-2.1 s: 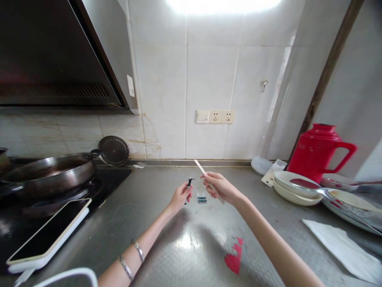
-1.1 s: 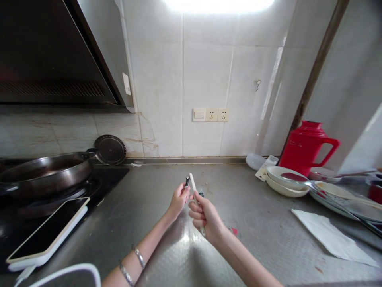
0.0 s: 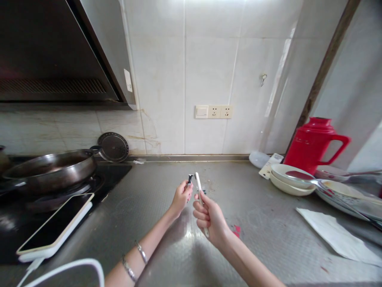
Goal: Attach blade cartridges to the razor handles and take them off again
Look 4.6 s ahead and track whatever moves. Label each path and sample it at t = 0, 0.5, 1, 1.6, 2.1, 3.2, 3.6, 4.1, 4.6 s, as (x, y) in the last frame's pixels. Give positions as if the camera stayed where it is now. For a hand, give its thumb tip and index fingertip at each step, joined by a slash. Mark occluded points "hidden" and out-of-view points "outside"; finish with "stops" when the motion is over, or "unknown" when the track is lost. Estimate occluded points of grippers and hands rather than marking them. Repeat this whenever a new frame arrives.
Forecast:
black and silver razor handle: (189, 184) (188, 188) (188, 194) (190, 197) (192, 198) (191, 198) (191, 197) (189, 195) (185, 188)
white toothbrush: (201, 201) (205, 190) (206, 181) (206, 184) (204, 185) (207, 184) (209, 182) (210, 180) (208, 191)
left hand: (194, 185)/(192, 189) (193, 185)/(192, 189) (193, 189)/(193, 191) (196, 192)/(193, 196) (198, 193)/(194, 197) (198, 192)/(195, 198) (198, 191)/(194, 197) (195, 189)/(192, 193) (190, 183)/(189, 185)
right hand: (199, 190)/(200, 202) (204, 183)/(199, 186) (201, 178)/(204, 186) (201, 182)/(205, 189) (201, 182)/(203, 189) (202, 182)/(205, 189) (203, 181)/(206, 188) (207, 180)/(206, 177) (205, 186)/(209, 194)

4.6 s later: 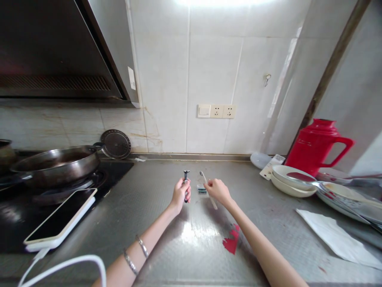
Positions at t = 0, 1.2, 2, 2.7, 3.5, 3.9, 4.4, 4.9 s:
black and silver razor handle: (186, 186) (186, 186) (188, 187) (188, 186) (188, 187) (187, 186) (185, 184) (195, 188)
white toothbrush: (208, 190) (197, 207) stops
green blade cartridge: (202, 189) (202, 189) (201, 189) (201, 189) (201, 188) (200, 181) (199, 181) (196, 177)
left hand: (191, 181)/(190, 183) (191, 182)/(190, 183) (193, 184)/(194, 182) (193, 183)/(193, 182) (192, 184)/(192, 182) (192, 182)/(191, 181) (188, 181)/(189, 179) (201, 189)/(197, 189)
right hand: (206, 184)/(209, 192) (205, 184)/(208, 191) (203, 189)/(202, 190) (203, 188)/(203, 190) (204, 187)/(203, 190) (202, 181)/(200, 183) (202, 183)/(198, 182) (202, 179)/(196, 178)

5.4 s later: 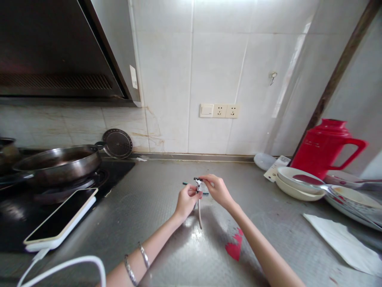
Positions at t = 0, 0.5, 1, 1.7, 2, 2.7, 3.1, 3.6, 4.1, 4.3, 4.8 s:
black and silver razor handle: (198, 191) (197, 191) (197, 193) (197, 195) (197, 194) (194, 191) (192, 187) (193, 193) (192, 200) stops
green blade cartridge: (198, 179) (198, 179) (198, 179) (198, 180) (199, 179) (198, 176) (189, 170) (189, 179) (189, 189) stops
left hand: (203, 192)/(198, 192) (203, 193)/(197, 192) (204, 193)/(197, 192) (204, 194)/(197, 193) (204, 193)/(198, 192) (198, 187)/(197, 183) (191, 181)/(187, 175) (185, 184)/(179, 178) (181, 182)/(177, 178) (181, 182)/(178, 178) (181, 184)/(182, 180)
right hand: (205, 180)/(198, 179) (205, 180)/(198, 180) (205, 180)/(198, 181) (204, 181)/(198, 184) (205, 180)/(198, 181) (208, 175)/(203, 172) (197, 186)/(197, 193) (193, 196)/(200, 205) (194, 201)/(196, 209) (193, 203)/(195, 207) (195, 192)/(199, 201)

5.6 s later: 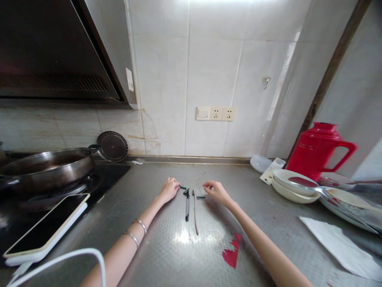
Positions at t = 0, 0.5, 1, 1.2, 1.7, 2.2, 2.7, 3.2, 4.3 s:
black and silver razor handle: (187, 206) (187, 206) (187, 206) (187, 206) (187, 206) (187, 206) (187, 206) (188, 207) (202, 200)
green blade cartridge: (183, 187) (186, 184) (198, 185) (198, 186) (202, 192) (201, 192) (200, 195) (200, 194) hidden
green blade cartridge: (186, 191) (186, 191) (186, 191) (186, 191) (186, 191) (186, 191) (186, 191) (187, 191) (200, 182)
left hand: (180, 187)/(182, 186) (182, 185)/(184, 186) (195, 187)/(197, 187) (195, 187)/(197, 187) (192, 185)/(193, 182) (191, 185)/(193, 182) (191, 185)/(192, 183) (189, 196)/(184, 201) (204, 202)/(201, 206)
right hand: (206, 188)/(202, 188) (208, 187)/(204, 186) (203, 188)/(202, 187) (203, 188)/(202, 188) (207, 193)/(205, 193) (205, 192)/(204, 192) (204, 195)/(204, 195) (208, 191)/(205, 192) (201, 194)/(201, 196)

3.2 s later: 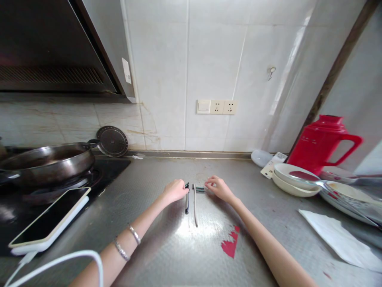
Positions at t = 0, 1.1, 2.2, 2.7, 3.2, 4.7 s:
black and silver razor handle: (187, 200) (201, 193) (243, 197) (245, 199) (247, 202) (247, 202)
white toothbrush: (195, 206) (195, 206) (195, 200) (220, 197) (255, 197) (256, 205)
green blade cartridge: (200, 188) hidden (202, 189) (202, 189) hidden (229, 195)
green blade cartridge: (187, 185) (200, 176) (235, 184) stops
clear plastic cartridge case: (200, 189) (200, 189) (200, 189) (200, 189) (201, 188) (230, 197)
left hand: (188, 190)/(184, 194) (204, 196)/(200, 199) (196, 201)/(194, 204) (223, 202)/(219, 202) (201, 187)/(200, 183) (224, 204)/(221, 184)
right hand: (207, 185)/(205, 185) (200, 187)/(201, 190) (239, 189)/(240, 193) (217, 189)/(215, 190) (249, 187)/(253, 196) (236, 206)/(228, 190)

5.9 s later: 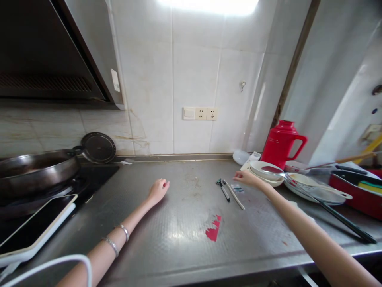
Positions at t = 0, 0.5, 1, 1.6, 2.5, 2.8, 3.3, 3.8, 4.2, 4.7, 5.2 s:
black and silver razor handle: (224, 192) (224, 192) (224, 192) (224, 192) (223, 192) (224, 193) (203, 179) (189, 185) (172, 191) stops
green blade cartridge: (218, 182) (218, 182) (218, 182) (218, 182) (218, 181) (218, 182) (198, 168) (184, 175) (171, 178) stops
left hand: (168, 182)/(166, 189) (161, 188)/(160, 194) (161, 190)/(160, 195) (161, 191)/(159, 196) (161, 191)/(159, 197) (161, 191)/(159, 197) (186, 182)/(184, 191) (193, 183)/(189, 191) (174, 187)/(172, 191) (175, 190)/(172, 192) (175, 194)/(171, 196)
right hand: (234, 179)/(236, 180) (198, 185)/(203, 191) (196, 189)/(198, 194) (196, 189)/(198, 194) (227, 194)/(228, 194) (227, 195)/(227, 193) (207, 185)/(208, 184) (192, 192)/(193, 190) (217, 187)/(216, 188) (233, 192)/(235, 193) (233, 194)/(235, 197)

